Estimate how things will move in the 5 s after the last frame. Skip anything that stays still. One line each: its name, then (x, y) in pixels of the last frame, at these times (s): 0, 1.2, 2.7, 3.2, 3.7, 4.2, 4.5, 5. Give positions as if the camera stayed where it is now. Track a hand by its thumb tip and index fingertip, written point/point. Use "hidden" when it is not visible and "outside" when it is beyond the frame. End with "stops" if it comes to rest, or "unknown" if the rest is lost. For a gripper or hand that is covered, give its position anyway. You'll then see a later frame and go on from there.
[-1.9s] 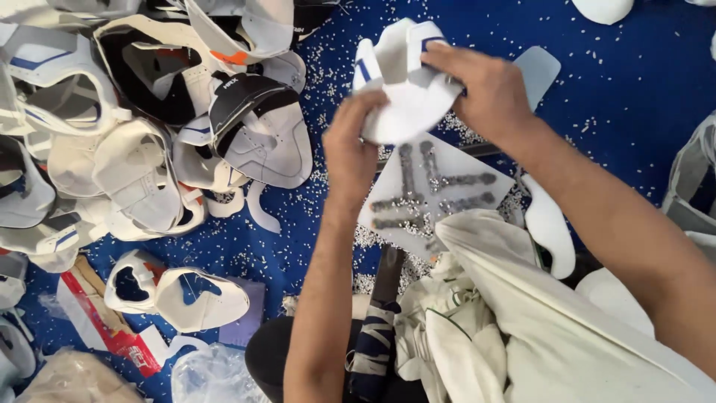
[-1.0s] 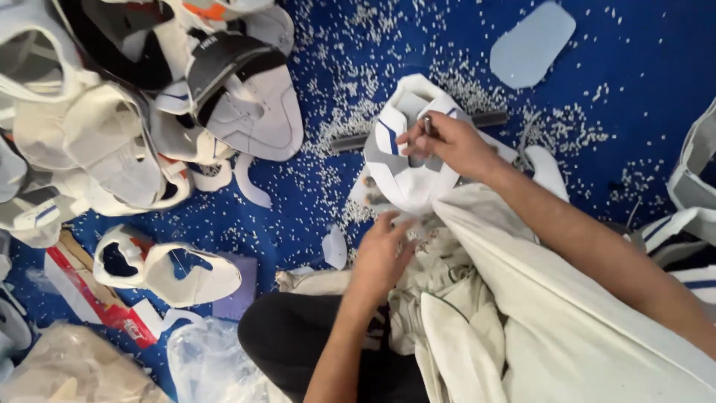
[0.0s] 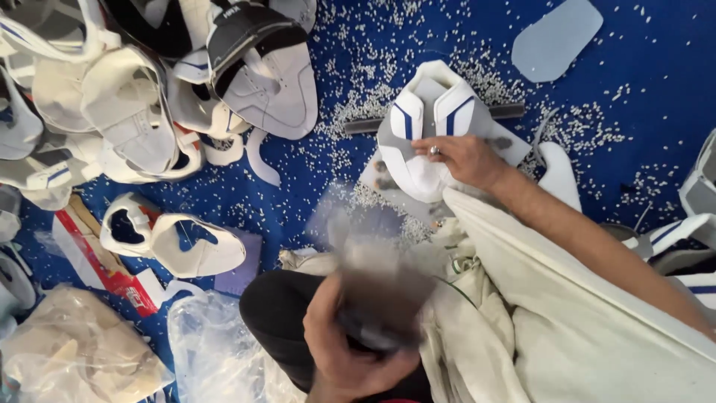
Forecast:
flat metal bar with cloth-wrapped handle: (375, 293) (420, 182) (404, 207) (364, 324) (361, 199) (329, 355) (373, 194) (393, 191)
small metal hole punch: (433, 150) hidden (434, 119) (450, 88) (434, 101) (409, 134) (421, 123) (414, 132)
left hand: (420, 317)/(366, 260) (427, 236)/(408, 222) (423, 224)/(399, 208) (424, 256)/(390, 237) (395, 246)/(375, 240) (397, 301)/(360, 281) (403, 243)/(382, 236) (408, 234)/(388, 224)
right hand: (428, 158)/(415, 142) (440, 143)/(435, 138) (439, 117)/(428, 113) (447, 89)/(443, 94) (430, 104)/(424, 103) (411, 142)/(401, 144) (416, 131)/(410, 134) (412, 144)/(401, 138)

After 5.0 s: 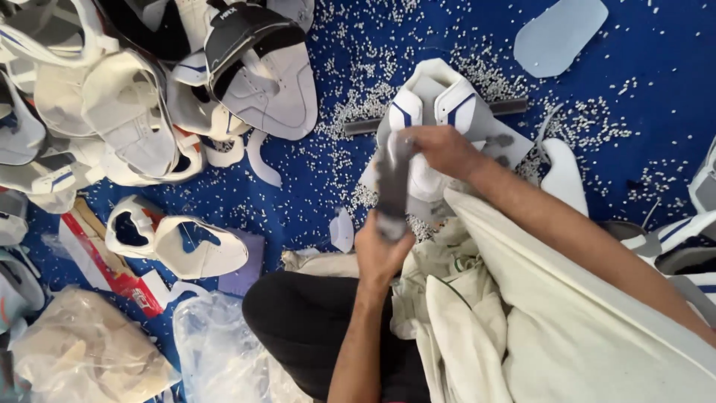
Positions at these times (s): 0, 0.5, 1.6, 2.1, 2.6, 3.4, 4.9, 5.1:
white shoe upper with blue stripes: hidden hidden hidden hidden hidden hidden (608, 63) (463, 131)
flat metal bar with cloth-wrapped handle: (393, 188) (391, 197) (389, 177) (398, 163) (384, 270) stops
small metal hole punch: (415, 129) (408, 138) hidden hidden (518, 89) (537, 133) (689, 88) (545, 125)
white square cutting board with dark marks: (443, 163) (443, 163) (443, 163) (443, 163) (443, 163) (449, 133) (452, 130) (458, 136)
left hand: (408, 232)/(388, 221) (405, 231)/(387, 226) (409, 220)/(390, 213) (407, 221)/(389, 209) (386, 183)/(362, 171) (393, 148)/(365, 124) (429, 184)/(419, 154) (455, 194)/(450, 157)
right hand: (413, 141)/(402, 135) (414, 132)/(401, 129) (420, 111)/(405, 105) (419, 108)/(409, 99) (503, 96)/(493, 86) (525, 131)/(518, 114) (648, 89)/(654, 87) (530, 128)/(532, 134)

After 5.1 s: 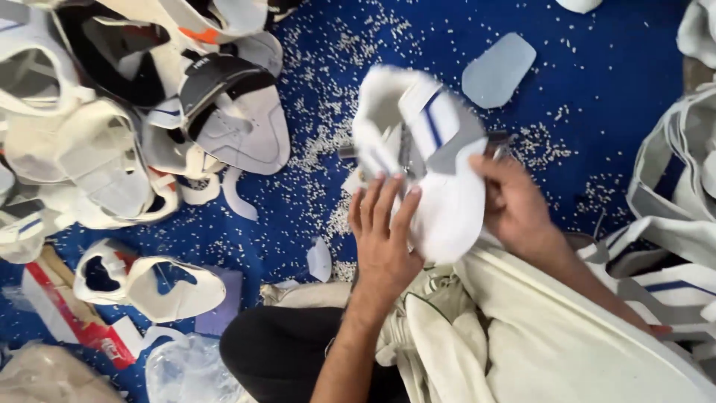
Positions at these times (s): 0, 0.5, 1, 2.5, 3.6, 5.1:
white shoe upper with blue stripes: (423, 162) (416, 113) (402, 137) (412, 144) stops
flat metal bar with cloth-wrapped handle: (360, 303) (360, 303) (360, 303) (358, 245) (406, 196) (386, 227)
small metal hole punch: (498, 152) hidden hidden (417, 157) hidden (421, 135)
left hand: (421, 224)/(412, 191) (380, 134)/(385, 100) (384, 203)/(400, 176) (398, 307)/(342, 248) (411, 242)/(390, 231) (406, 231)/(388, 225)
right hand: (486, 156)/(487, 161) (447, 119)/(456, 71) (453, 175)/(429, 147) (415, 163)/(402, 153) (425, 155)/(409, 151) (420, 131)/(414, 129)

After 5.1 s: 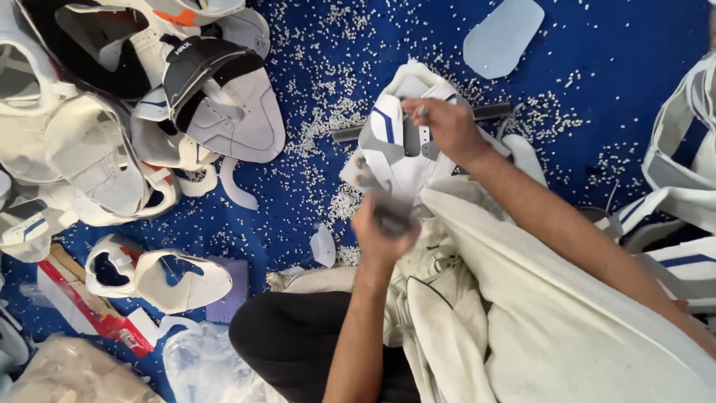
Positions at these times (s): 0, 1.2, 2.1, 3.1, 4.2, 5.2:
white shoe upper with blue stripes: (409, 132) (409, 132) (409, 132) (409, 132) (409, 132) (365, 2)
white shoe upper with blue stripes: (682, 134) (682, 134) (682, 134) (682, 134) (682, 134) outside
flat metal bar with cloth-wrapped handle: (389, 213) (332, 213) (331, 337) (352, 251) (328, 327) (382, 283)
small metal hole punch: (423, 113) (395, 120) (397, 123) (392, 117) (387, 101) hidden
left hand: (410, 217)/(391, 212) (382, 253)/(356, 251) (386, 253)/(360, 250) (392, 226)/(368, 214) (390, 229)/(358, 221) (322, 54)/(312, 43)
right hand: (421, 110)/(415, 107) (391, 129)/(387, 131) (393, 126)/(387, 126) (393, 114)/(387, 117) (389, 101)/(385, 103) (714, 103)/outside

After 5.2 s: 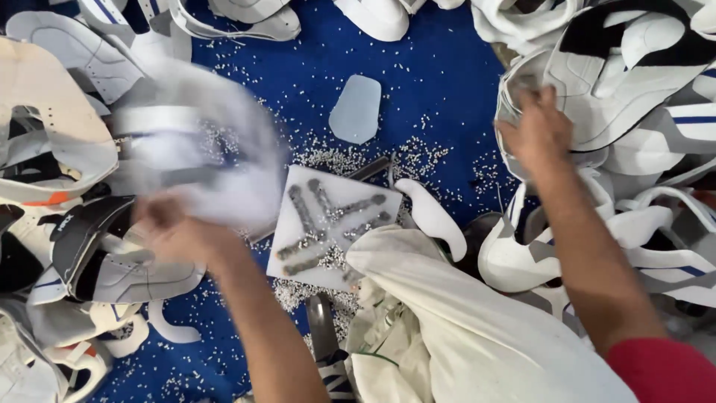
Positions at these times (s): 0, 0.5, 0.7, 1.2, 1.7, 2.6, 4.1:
white shoe upper with blue stripes: (535, 118) (258, 201) (299, 259) (209, 174) (279, 229) stops
flat metal bar with cloth-wrapped handle: (327, 349) (327, 349) (327, 349) (327, 349) (327, 349) (300, 349) (291, 330)
small metal hole punch: hidden hidden hidden hidden hidden (308, 203) (317, 233)
left hand: (183, 198)/(170, 193) (293, 298)/(247, 293) (309, 291)/(280, 286) (216, 186)/(208, 158) (309, 276)/(306, 245) (346, 379)/(302, 350) (330, 319)/(310, 317)
right hand: (495, 126)/(509, 102) (363, 163)/(358, 161) (353, 223)/(351, 234) (280, 155)/(254, 118) (347, 246)/(321, 234) (304, 214)/(300, 209) (317, 234)/(301, 229)

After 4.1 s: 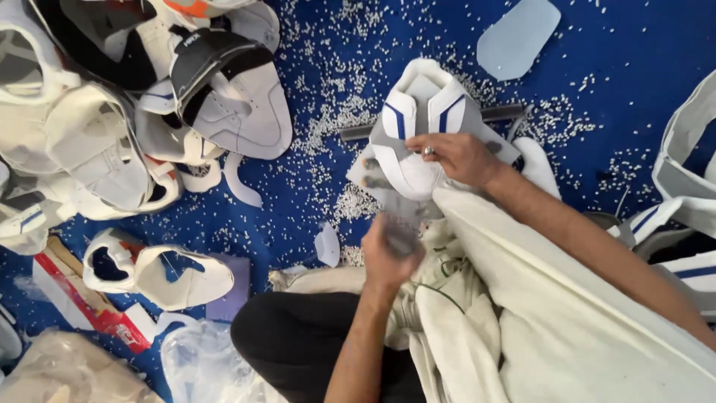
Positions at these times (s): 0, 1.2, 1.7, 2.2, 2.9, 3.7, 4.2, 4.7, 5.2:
flat metal bar with cloth-wrapped handle: (399, 233) (342, 301) (364, 260) (350, 277) (371, 321) (303, 366) (322, 218) (351, 187) (370, 187)
small metal hole punch: (428, 151) (431, 111) (427, 107) (431, 90) (426, 91) (398, 123) (403, 115) (409, 100) (408, 95)
left hand: (416, 240)/(398, 230) (417, 238)/(390, 226) (412, 229)/(383, 223) (409, 238)/(376, 223) (414, 261)/(373, 246) (385, 335)/(340, 305) (390, 262)/(360, 254) (392, 233)/(371, 229) (399, 230)/(375, 229)
right hand: (427, 153)/(414, 140) (427, 115)/(420, 115) (426, 111)/(419, 113) (430, 91)/(424, 94) (420, 93)/(417, 95) (396, 131)/(392, 134) (399, 110)/(396, 114) (403, 109)/(401, 113) (401, 100)/(399, 105)

